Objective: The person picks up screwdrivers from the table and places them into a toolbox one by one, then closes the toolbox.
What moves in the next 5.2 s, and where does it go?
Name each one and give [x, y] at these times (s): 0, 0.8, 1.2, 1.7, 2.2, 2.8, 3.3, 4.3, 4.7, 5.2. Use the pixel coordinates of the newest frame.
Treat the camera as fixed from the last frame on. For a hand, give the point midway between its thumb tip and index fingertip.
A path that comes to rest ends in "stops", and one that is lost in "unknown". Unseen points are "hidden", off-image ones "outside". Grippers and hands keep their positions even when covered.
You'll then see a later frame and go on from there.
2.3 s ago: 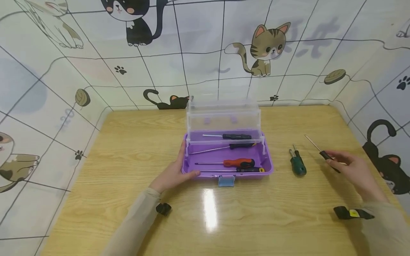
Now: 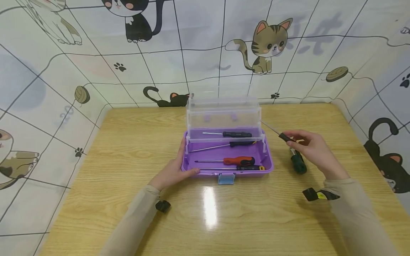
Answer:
thin black-handled screwdriver: [281, 135] [269, 131] [265, 130] [259, 128] [249, 127] [244, 124] [240, 122] [231, 124] stops
right hand: [288, 137] [276, 133] [272, 132] [265, 130] [257, 129] [251, 127] [247, 125] [237, 125] [236, 126] [240, 123]

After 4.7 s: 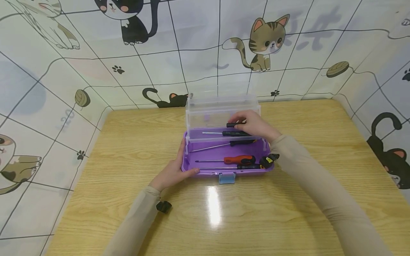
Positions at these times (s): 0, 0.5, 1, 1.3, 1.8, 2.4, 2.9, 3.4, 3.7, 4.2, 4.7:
right hand: [235, 125] [239, 122] [245, 122] [252, 120] [259, 121] [269, 125] [284, 132] [293, 142] [298, 147] [301, 152] [301, 155]

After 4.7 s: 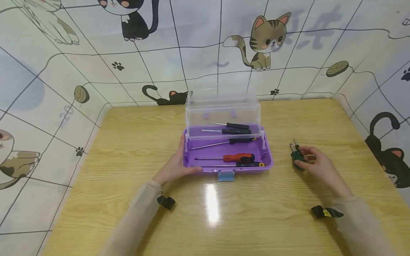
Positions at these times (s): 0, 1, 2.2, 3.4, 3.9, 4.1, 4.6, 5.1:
stubby green screwdriver: [297, 157] [295, 154] [293, 139] [288, 129] [283, 124] [279, 122] [271, 117] [263, 114]
right hand: [300, 154] [301, 156] [297, 141] [291, 131] [286, 126] [283, 124] [275, 119] [268, 116]

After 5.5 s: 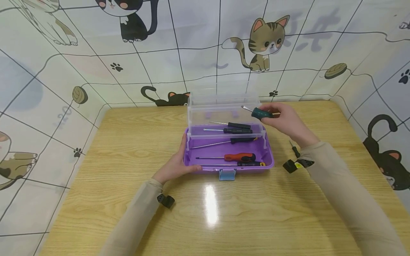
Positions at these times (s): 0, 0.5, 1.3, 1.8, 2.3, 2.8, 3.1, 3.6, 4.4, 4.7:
stubby green screwdriver: [258, 112] [256, 107] [252, 98] [246, 97] [238, 98] [232, 99] [230, 101] stops
right hand: [263, 114] [262, 108] [258, 98] [251, 97] [243, 97] [237, 99] [235, 98] [244, 95] [265, 97] [270, 102]

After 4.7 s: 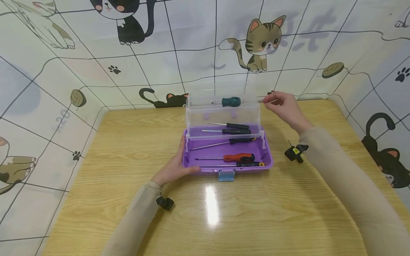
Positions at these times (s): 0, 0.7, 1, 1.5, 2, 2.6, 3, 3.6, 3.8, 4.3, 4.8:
small black screwdriver: [297, 156] [297, 156] [297, 156] [297, 156] [297, 156] [297, 156] [294, 151] [294, 150] [293, 150] [290, 149] [289, 144]
right hand: [267, 102] [278, 116] [286, 121] [296, 132] [297, 137] [297, 145] [296, 148] [296, 150] [296, 150] [294, 149] [294, 145]

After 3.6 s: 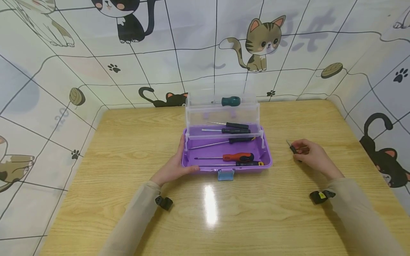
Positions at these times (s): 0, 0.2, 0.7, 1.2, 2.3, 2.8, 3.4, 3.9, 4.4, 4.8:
small black screwdriver: [293, 149] [293, 149] [290, 148] [288, 143] [283, 132] [281, 127] [277, 121] [275, 116] [271, 110] [263, 104]
right hand: [295, 150] [295, 149] [293, 149] [293, 145] [286, 133] [285, 128] [282, 122] [279, 118] [275, 110] [269, 104]

